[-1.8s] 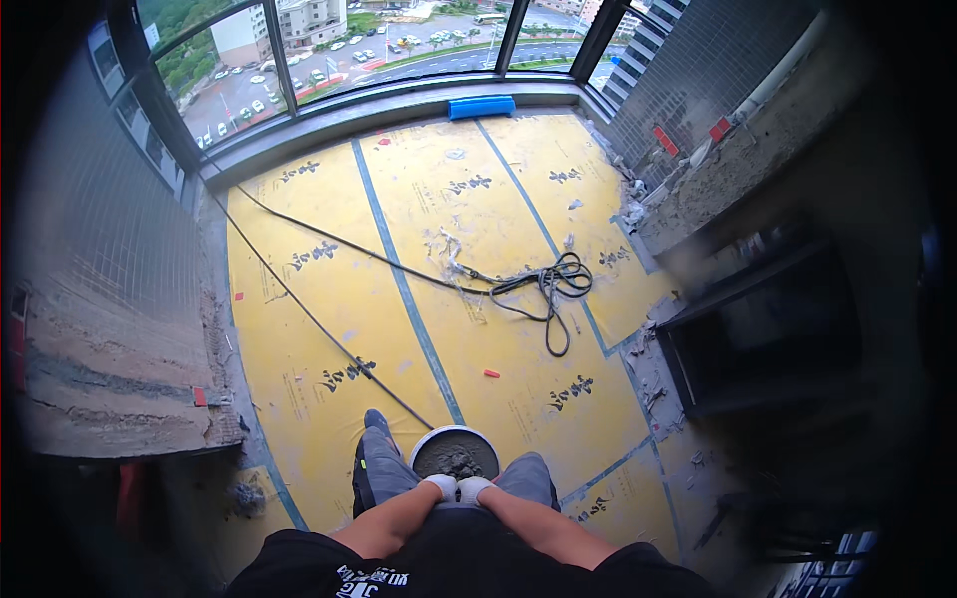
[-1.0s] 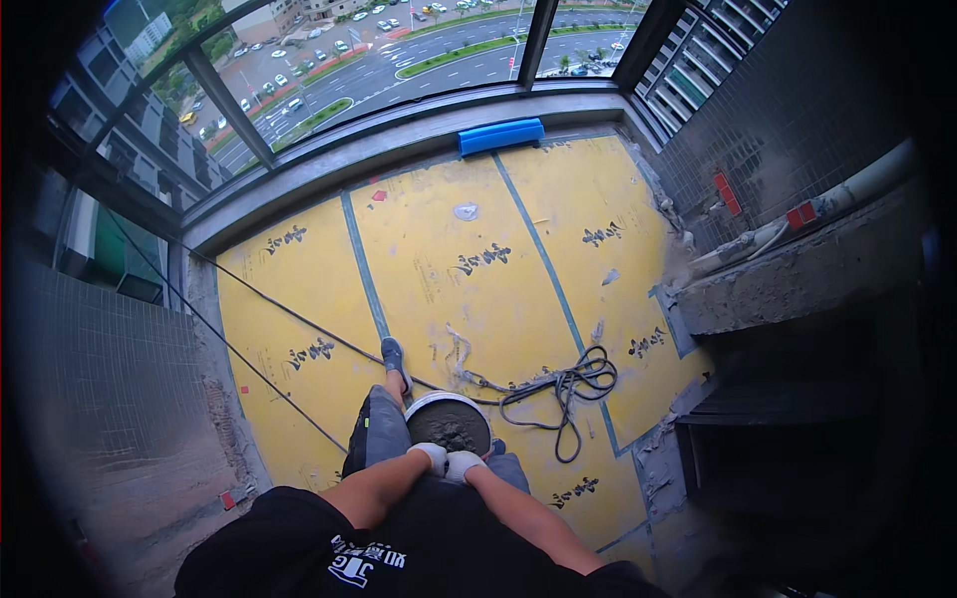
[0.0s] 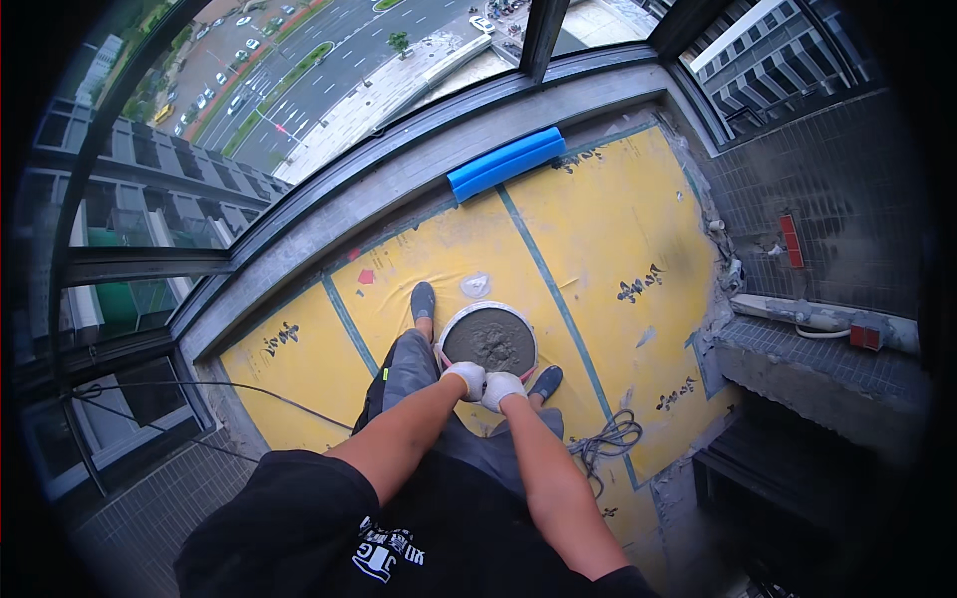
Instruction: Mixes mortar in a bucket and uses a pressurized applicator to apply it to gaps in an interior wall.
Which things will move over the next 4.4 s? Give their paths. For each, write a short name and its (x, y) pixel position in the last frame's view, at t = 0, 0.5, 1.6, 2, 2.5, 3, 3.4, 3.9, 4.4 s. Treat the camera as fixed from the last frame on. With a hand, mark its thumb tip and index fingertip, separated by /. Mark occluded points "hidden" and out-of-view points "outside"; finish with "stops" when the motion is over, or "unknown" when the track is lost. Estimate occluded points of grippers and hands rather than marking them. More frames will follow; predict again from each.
bucket of mortar: (487, 344) (480, 284) (445, 247) (445, 247) hidden hidden hidden hidden hidden
left hand: (480, 397)/(477, 391) (464, 306)/(460, 303) (427, 370)/(423, 372) (560, 351)/(554, 354) (572, 492)/(573, 489) (637, 526)/(630, 524) outside outside outside
right hand: (485, 396)/(488, 389) (467, 308)/(472, 304) (593, 526)/(585, 531) (363, 540)/(361, 539) (445, 578)/(440, 570) outside outside outside outside

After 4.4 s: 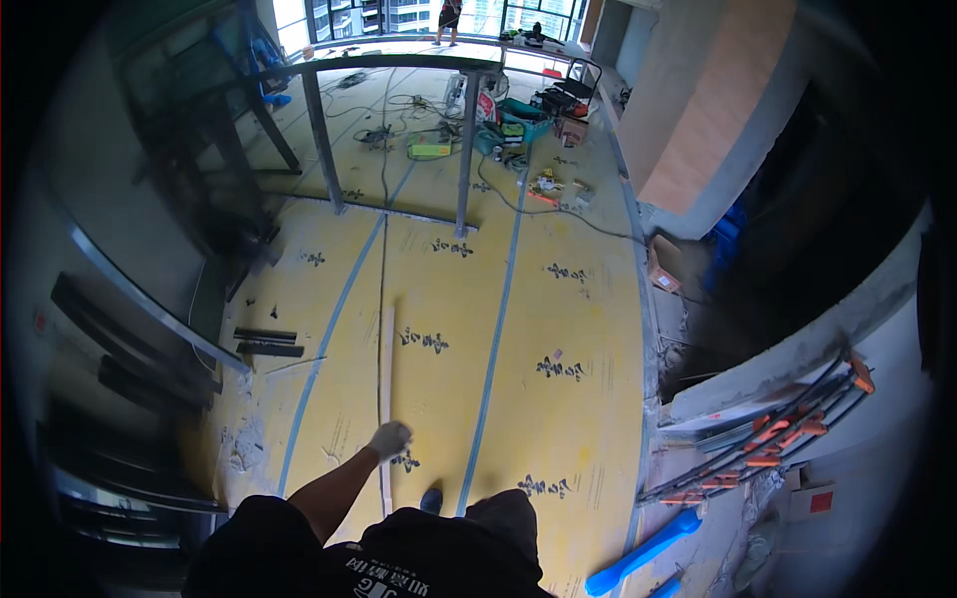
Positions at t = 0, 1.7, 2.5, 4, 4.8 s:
metal applicator tube with blue tape: hidden (529, 125) (529, 125) (529, 124) (539, 90)
applicator plunger rod with D-handle: hidden hidden hidden (490, 137) (500, 81)
left hand: (413, 440)/(408, 443) (525, 167)/(521, 172) (490, 128)/(486, 135) (473, 147)/(471, 148) (502, 81)/(501, 82)
right hand: (540, 576)/(547, 577) (621, 160)/(619, 163) (571, 139)/(573, 144) (547, 130)/(548, 128) (546, 92)/(543, 95)

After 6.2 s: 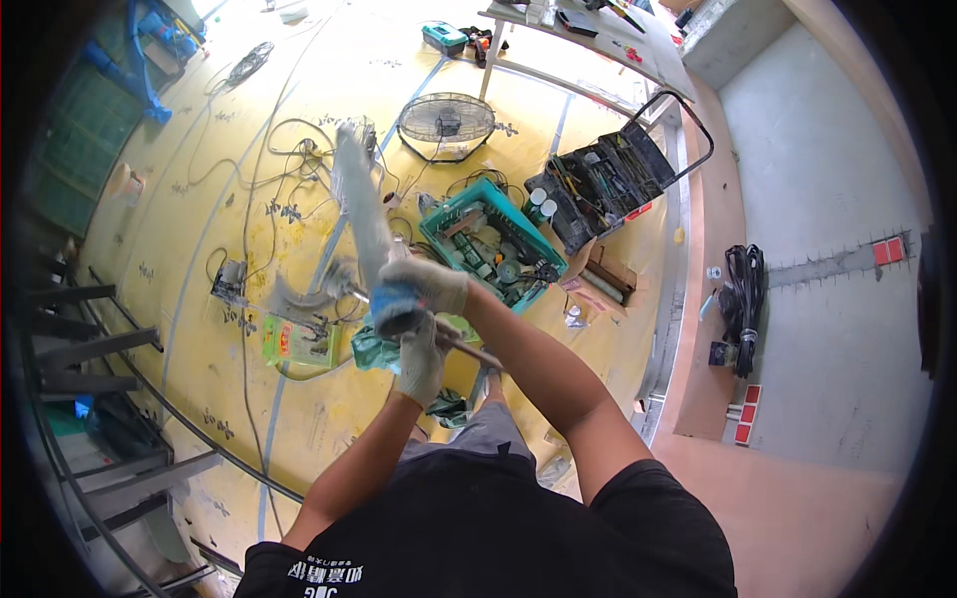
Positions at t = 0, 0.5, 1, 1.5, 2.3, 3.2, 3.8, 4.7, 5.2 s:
metal applicator tube with blue tape: (369, 227) (372, 318) (397, 332) (356, 334) (384, 427) (328, 368) (288, 351) (280, 359) (280, 360)
applicator plunger rod with D-handle: (426, 329) (470, 406) (515, 419) (498, 377) (547, 387) (471, 406) (541, 456) (549, 441) (544, 445)
left hand: (429, 314)/(436, 324) (431, 416)/(441, 415) (386, 315)/(413, 329) (325, 310)/(363, 304) (266, 378)/(336, 366) (262, 356)/(301, 342) (235, 345)/(273, 330) (226, 357)/(259, 338) (233, 345)/(256, 313)
right hand: (390, 293)/(378, 274) (385, 347)/(383, 364) (423, 377)/(435, 397) (488, 376)/(491, 355) (528, 380)/(525, 370) (453, 436)/(455, 369) (426, 410)/(432, 427) (410, 440)/(411, 418) (416, 451)/(431, 448)

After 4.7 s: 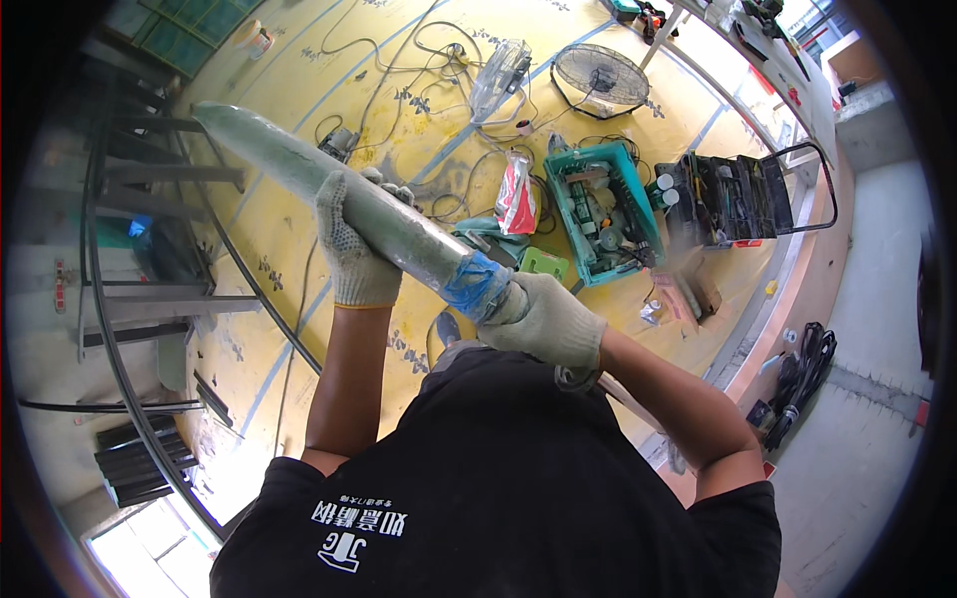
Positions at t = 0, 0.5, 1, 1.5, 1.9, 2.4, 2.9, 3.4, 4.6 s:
metal applicator tube with blue tape: (377, 214) (380, 214) (380, 208) (377, 196) (383, 195) (381, 178) (386, 176) (390, 183) (302, 204)
applicator plunger rod with D-handle: (616, 392) (613, 391) (595, 336) (579, 382) (578, 386) (577, 373) (571, 370) (557, 318) (518, 296)
left hand: (332, 179)/(372, 176) (346, 169)/(379, 153) (347, 165)/(385, 167) (355, 165)/(389, 160) (365, 161)/(391, 158) (376, 158)/(400, 148) (386, 153)/(404, 150) (383, 154)/(396, 159) (284, 185)/(307, 186)
right hand: (485, 332)/(492, 313) (489, 344)/(502, 349) (494, 319)/(515, 287) (483, 343)/(492, 340) (480, 344)/(498, 338) (476, 328)/(482, 319) (485, 343)/(477, 327) (488, 303)/(494, 294) (730, 376)/(697, 362)

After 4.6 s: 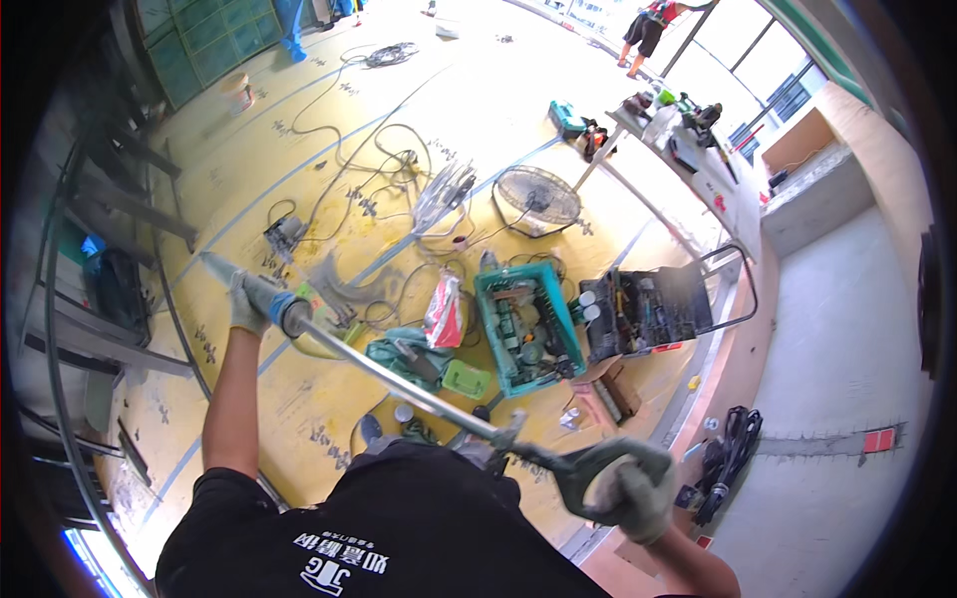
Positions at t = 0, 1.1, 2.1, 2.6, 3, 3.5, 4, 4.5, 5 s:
metal applicator tube with blue tape: (254, 290) (268, 249) (230, 306) (223, 307) (203, 329) (186, 324) (221, 350) (210, 413) (210, 486)
applicator plunger rod with D-handle: (441, 408) (420, 394) (392, 402) (380, 393) (361, 424) (314, 391) (419, 389) (413, 413) (395, 427)
left hand: (241, 268)/(261, 274) (249, 230)/(269, 235) (222, 290)/(252, 279) (240, 303)/(233, 278) (208, 316)/(210, 312) (200, 313)/(202, 308) (229, 323)/(213, 331) (218, 389)/(212, 392) (205, 464)/(204, 458)
right hand: (623, 466)/(594, 458) (527, 466)/(515, 456) (348, 418)/(366, 325) (352, 401)/(356, 337) (310, 406)/(313, 357) (290, 392)/(287, 339) (357, 394)/(333, 360) (347, 435)/(327, 400) (343, 464)/(308, 435)

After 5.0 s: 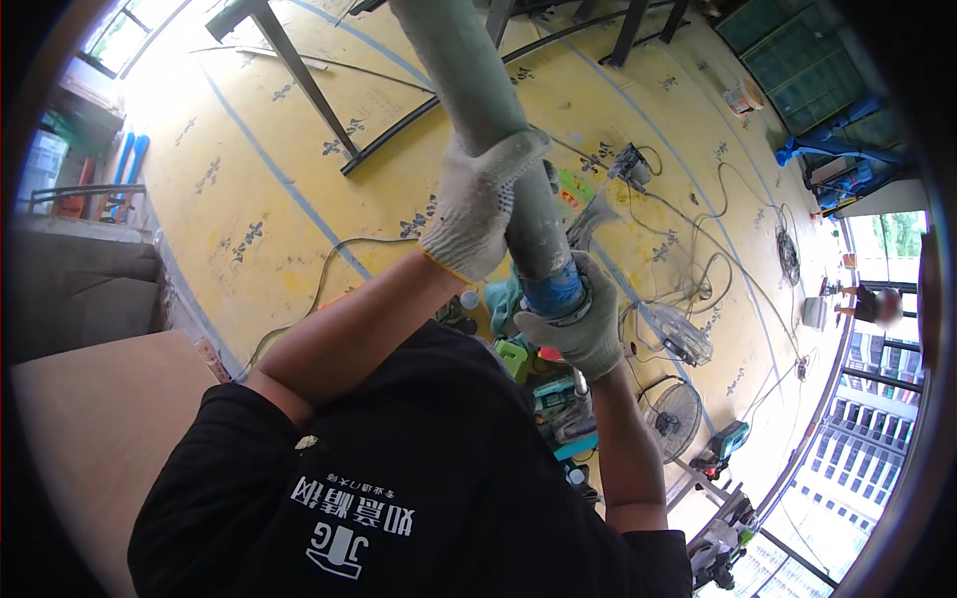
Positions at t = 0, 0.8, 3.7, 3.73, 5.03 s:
metal applicator tube with blue tape: (493, 132) (448, 141) (115, 121) (119, 120) (158, 53)
applicator plunger rod with D-handle: (579, 386) (554, 377) (109, 100) (110, 98) (139, 31)
left hand: (543, 140)/(528, 129) (478, 145)/(477, 140) (121, 109)/(126, 108) (125, 110)/(130, 107) (160, 46)/(164, 49)
right hand: (524, 318)/(547, 268) (563, 306)/(487, 279) (115, 88)/(113, 93) (115, 89)/(114, 93) (139, 33)/(141, 30)

